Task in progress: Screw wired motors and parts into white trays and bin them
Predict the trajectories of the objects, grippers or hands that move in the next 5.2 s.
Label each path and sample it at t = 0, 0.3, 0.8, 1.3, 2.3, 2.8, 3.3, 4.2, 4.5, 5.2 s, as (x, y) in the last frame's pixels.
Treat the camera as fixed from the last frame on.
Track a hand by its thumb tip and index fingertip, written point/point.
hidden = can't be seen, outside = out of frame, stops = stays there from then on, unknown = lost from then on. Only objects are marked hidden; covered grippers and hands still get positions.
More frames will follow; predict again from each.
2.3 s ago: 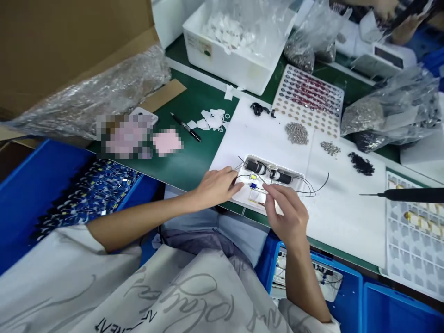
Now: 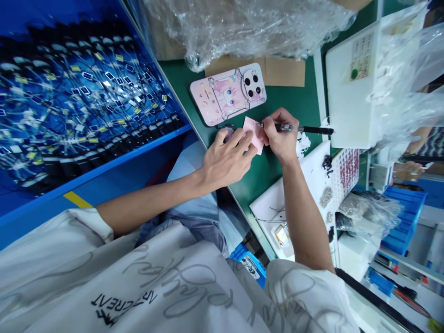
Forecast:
black pen: (298, 129) (284, 136) (287, 131) (282, 144) stops
curved black motor clamp: hidden hidden hidden hidden hidden hidden (346, 223) (309, 232) hidden hidden
left hand: (248, 156)/(254, 147) (246, 157)/(252, 148) (241, 159)/(251, 148) (285, 202)/(288, 199) (319, 194)/(315, 175) (324, 166)/(318, 162) (367, 228)/(340, 215) (311, 231)/(306, 235) (305, 232)/(298, 229) (302, 218)/(297, 219)
right hand: (265, 114)/(268, 126) (276, 113)/(275, 112) (295, 150)/(284, 126) (310, 259)/(315, 252) (297, 247)/(293, 240) (300, 250)/(295, 242) (321, 270)/(318, 262) (320, 240)/(321, 231) (300, 234)/(313, 227) (290, 233)/(288, 227)

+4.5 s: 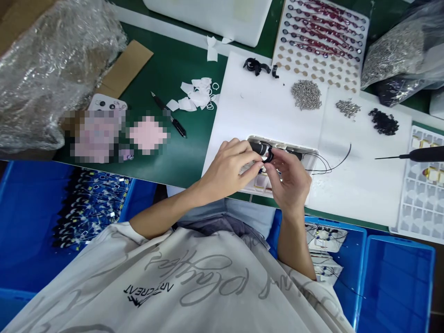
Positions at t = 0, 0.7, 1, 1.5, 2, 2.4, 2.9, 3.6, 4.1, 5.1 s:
curved black motor clamp: hidden hidden hidden (247, 134) (263, 156) (260, 150) stops
left hand: (261, 163)/(260, 165) (253, 151)/(253, 155) (253, 152)/(254, 155) (237, 142)/(238, 146) (251, 158)/(254, 161) (250, 156)/(254, 149) (252, 154)/(264, 131) (261, 148)/(261, 146) (260, 145)/(260, 145) (254, 148)/(261, 143)
right hand: (265, 168)/(270, 150) (272, 173)/(273, 167) (269, 176)/(272, 164) (251, 213)/(254, 210) (260, 164)/(263, 150) (263, 156)/(260, 147) (262, 154)/(262, 150) (260, 153)/(264, 147) (264, 171)/(263, 161) (258, 158)/(265, 146)

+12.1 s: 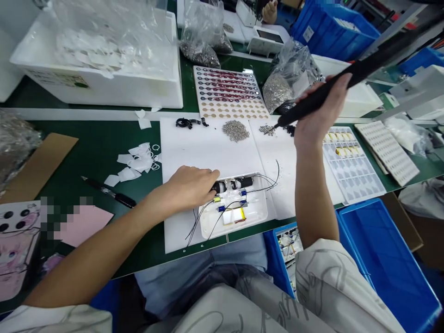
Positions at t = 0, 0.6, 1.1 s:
black electric screwdriver: (333, 88) (282, 97) (292, 103)
left hand: (214, 189)/(208, 188) (205, 185)/(215, 182) (218, 179)/(214, 173)
right hand: (345, 79)/(324, 74) (283, 101)/(274, 86) (304, 96)/(288, 100)

